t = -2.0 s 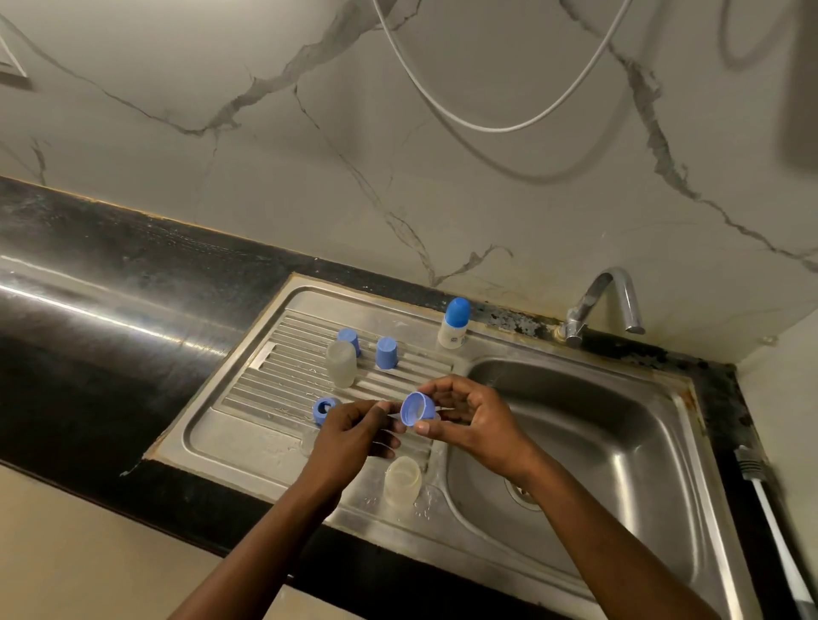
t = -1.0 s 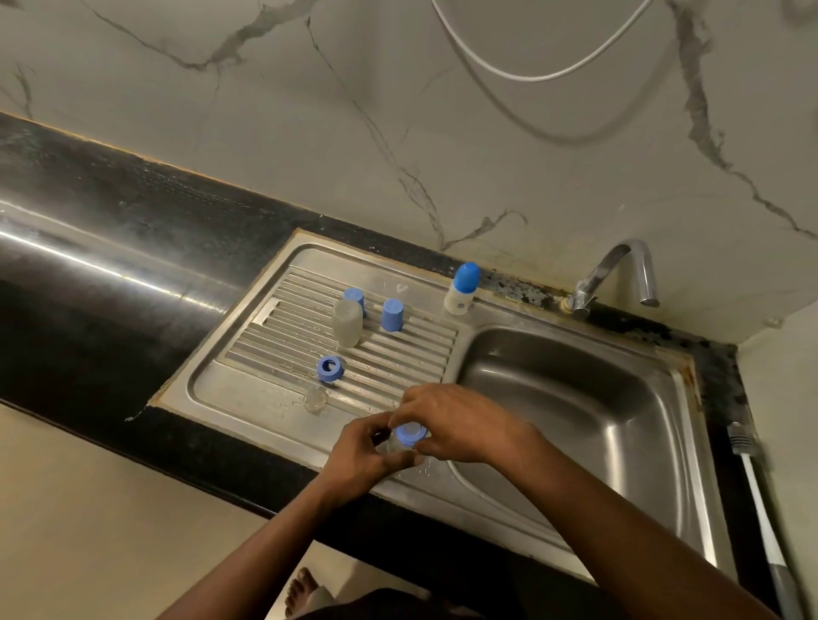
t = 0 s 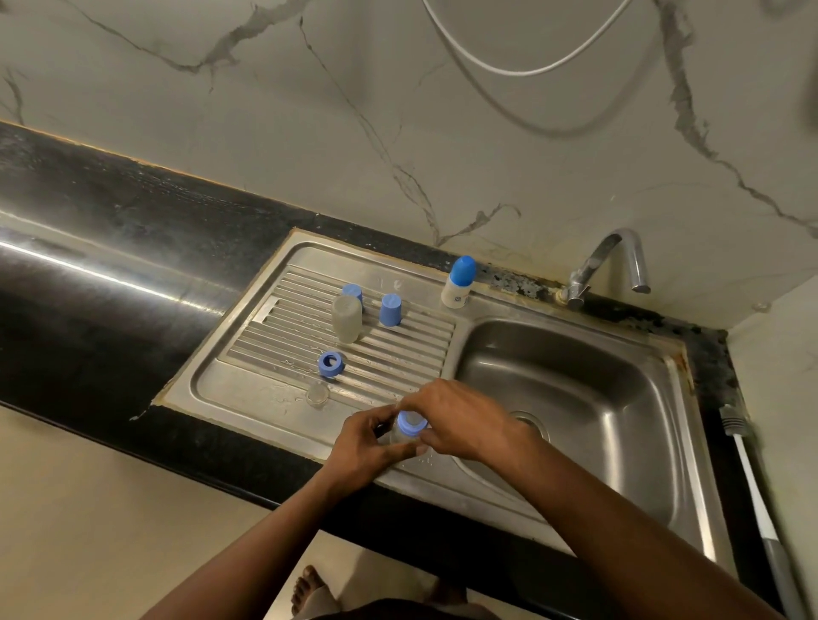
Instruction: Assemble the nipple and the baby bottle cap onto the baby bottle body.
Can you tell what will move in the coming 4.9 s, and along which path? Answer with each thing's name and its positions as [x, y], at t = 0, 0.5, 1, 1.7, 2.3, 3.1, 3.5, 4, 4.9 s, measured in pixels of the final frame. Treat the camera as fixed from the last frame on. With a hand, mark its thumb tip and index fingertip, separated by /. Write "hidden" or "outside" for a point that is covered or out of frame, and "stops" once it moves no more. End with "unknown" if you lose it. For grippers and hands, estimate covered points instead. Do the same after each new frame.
blue collar ring with nipple: [410, 423] [412, 419] [410, 418] [412, 419] [383, 378] [357, 335] [375, 332] [398, 336] [417, 303]
clear baby bottle body: [401, 442] [400, 440] [398, 439] [399, 438] [382, 403] [350, 354] [360, 350] [383, 346] [403, 321]
light blue bottle cap: [390, 309] [390, 309] [390, 309] [390, 309] [390, 309] [390, 304] [408, 282] [412, 313] [425, 284]
left hand: [424, 437]/[421, 410] [424, 439]/[422, 411] [423, 441]/[421, 412] [424, 442]/[420, 411] [404, 400]/[394, 380] [376, 354]/[363, 330] [388, 356]/[375, 324] [413, 352]/[400, 322] [407, 340]/[387, 309]
right hand: [419, 431]/[400, 412] [406, 433]/[414, 416] [405, 430]/[419, 419] [406, 431]/[421, 420] [393, 321]/[417, 346] [391, 306]/[391, 286] [416, 281]/[414, 263] [421, 313]/[412, 284] [415, 280]/[430, 271]

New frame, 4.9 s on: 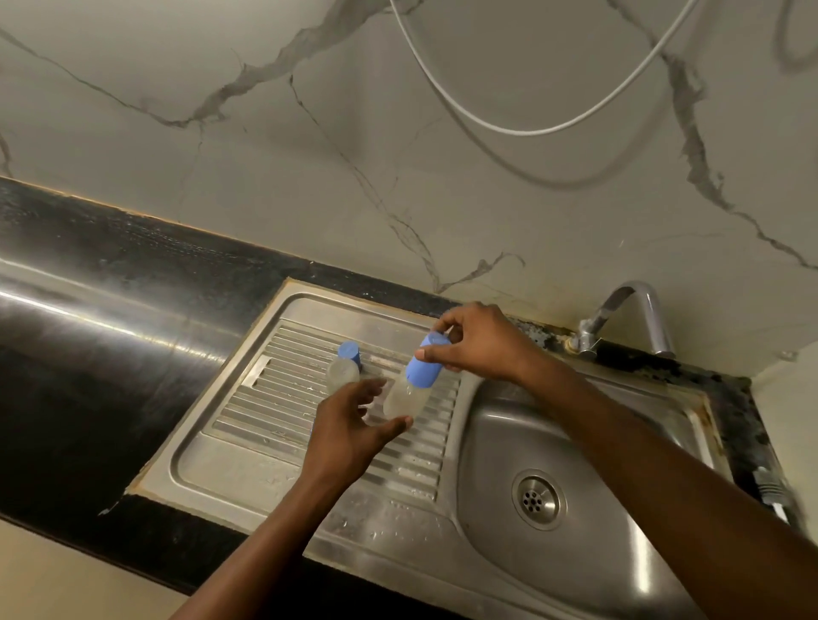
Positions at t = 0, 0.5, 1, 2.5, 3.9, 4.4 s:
blue collar ring with nipple: [419, 377] [415, 314] [407, 316] stops
clear baby bottle body: [404, 400] [413, 330] [405, 332] [407, 339] stops
light blue bottle cap: [428, 358] [419, 299] [411, 300] stops
clear baby bottle body: [343, 375] [343, 375] [343, 375] [365, 392] [384, 499] [381, 503]
clear silicone nipple: hidden hidden hidden hidden [305, 474] [322, 459]
left hand: [410, 419]/[386, 381] [362, 413]/[350, 401] [345, 409]/[334, 398] [342, 413]/[353, 428] [319, 477]/[299, 449] [311, 449]/[312, 445]
right hand: [417, 353]/[433, 339] [421, 303]/[422, 289] [417, 304]/[417, 292] [372, 411]/[396, 375] [433, 496]/[408, 471] [395, 440]/[377, 428]

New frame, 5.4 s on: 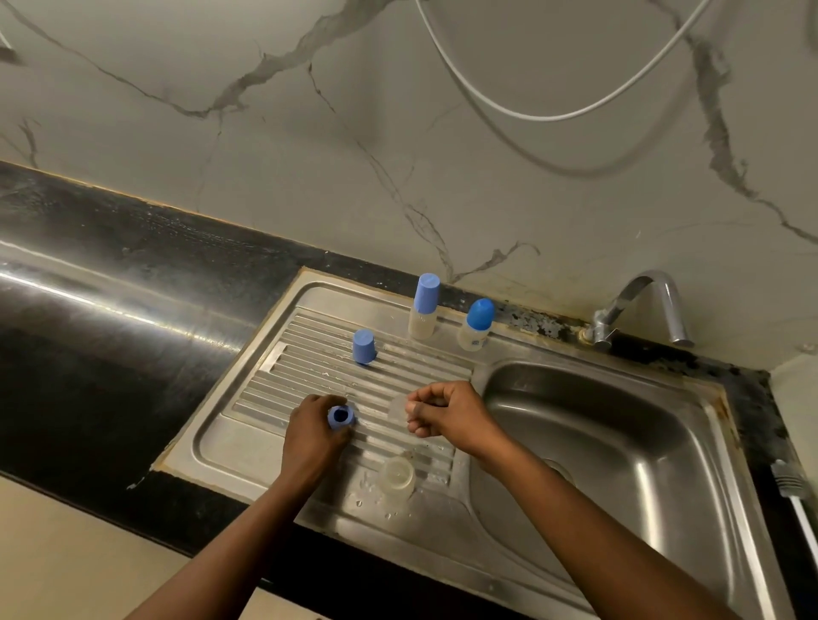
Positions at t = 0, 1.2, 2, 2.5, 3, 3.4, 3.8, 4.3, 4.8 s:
clear silicone nipple: [400, 409] [401, 406] [403, 406] [405, 406] [407, 401] [406, 398] [406, 417] [423, 417] [409, 457]
blue collar ring: [340, 417] [395, 407] [401, 402] [403, 405] [405, 400] [404, 395] [403, 415] [411, 431] [403, 467]
left hand: [352, 422]/[347, 402] [386, 395]/[404, 400] [389, 395]/[406, 392] [393, 412]/[423, 394] [396, 392]/[420, 388] [395, 393]/[410, 385] [396, 408]/[404, 391] [390, 455]/[392, 417] [408, 505]/[393, 450]
right hand: [410, 407]/[408, 404] [403, 403]/[408, 399] [400, 392]/[399, 391] [407, 412]/[412, 394] [403, 387]/[410, 393] [411, 386]/[408, 382] [408, 395]/[404, 394] [417, 437]/[413, 398] [407, 479]/[389, 448]

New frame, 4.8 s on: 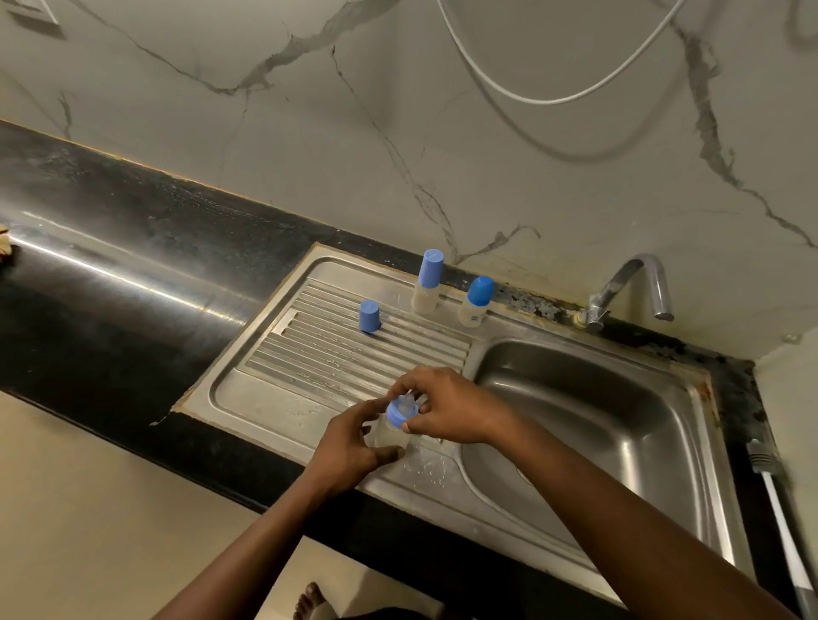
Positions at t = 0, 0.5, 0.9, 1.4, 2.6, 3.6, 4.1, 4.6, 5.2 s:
clear baby bottle body: [389, 437] [384, 442] [379, 440] [382, 441] [386, 441] [376, 423] [323, 376] [327, 372] [343, 377]
clear silicone nipple: [406, 404] [398, 417] [396, 418] [395, 419] [396, 421] [380, 394] [326, 348] [332, 343] [367, 351]
blue collar ring: [400, 414] [395, 424] [388, 414] [390, 421] [393, 426] [379, 401] [326, 356] [332, 352] [360, 360]
left hand: [403, 450]/[392, 403] [404, 444]/[397, 411] [402, 445]/[399, 417] [405, 444]/[400, 412] [408, 445]/[400, 414] [391, 424]/[381, 390] [339, 378]/[329, 348] [343, 377]/[334, 345] [368, 382]/[358, 343]
right hand: [404, 423]/[389, 396] [399, 425]/[380, 405] [370, 421]/[398, 414] [394, 422]/[399, 416] [405, 428]/[381, 408] [377, 326]/[396, 345] [366, 321]/[359, 284] [368, 303]/[368, 287] [386, 321]/[371, 296]

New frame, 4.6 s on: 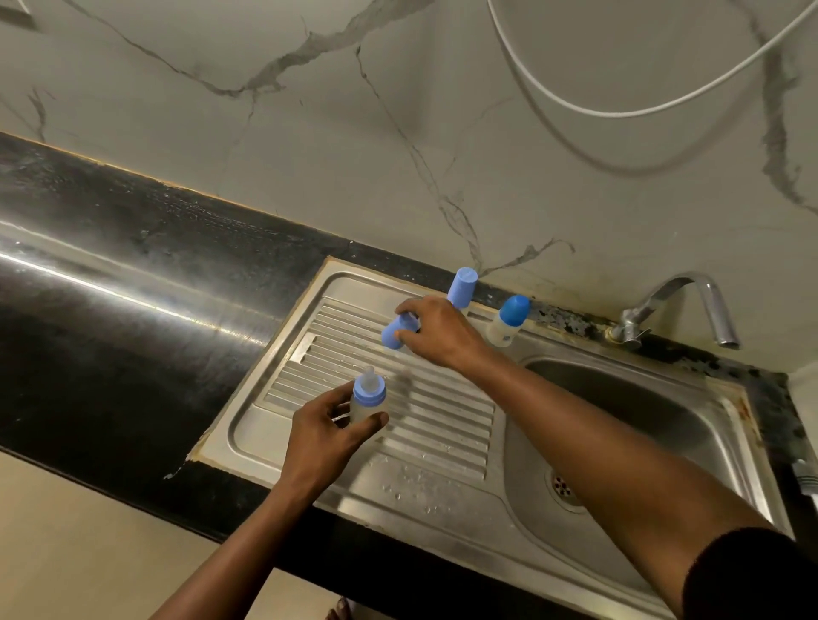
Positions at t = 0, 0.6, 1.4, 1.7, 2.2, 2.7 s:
clear baby bottle body: [366, 414] [393, 427] [406, 425] [398, 423] [399, 370] [405, 292]
clear silicone nipple: [369, 381] [417, 395] hidden hidden hidden hidden
blue collar ring: [369, 391] [410, 406] [423, 405] [415, 407] [409, 350] [409, 276]
light blue bottle cap: [399, 331] [437, 374] [440, 389] [432, 394] [418, 329] [413, 260]
left hand: [384, 419]/[371, 383] [421, 432]/[406, 386] [436, 425]/[422, 388] [428, 425]/[409, 384] [404, 389]/[376, 343] [374, 374]/[364, 350]
right hand: [402, 332]/[400, 313] [448, 369]/[428, 340] [443, 387]/[430, 356] [420, 373]/[456, 380] [420, 335]/[411, 308] [419, 269]/[420, 260]

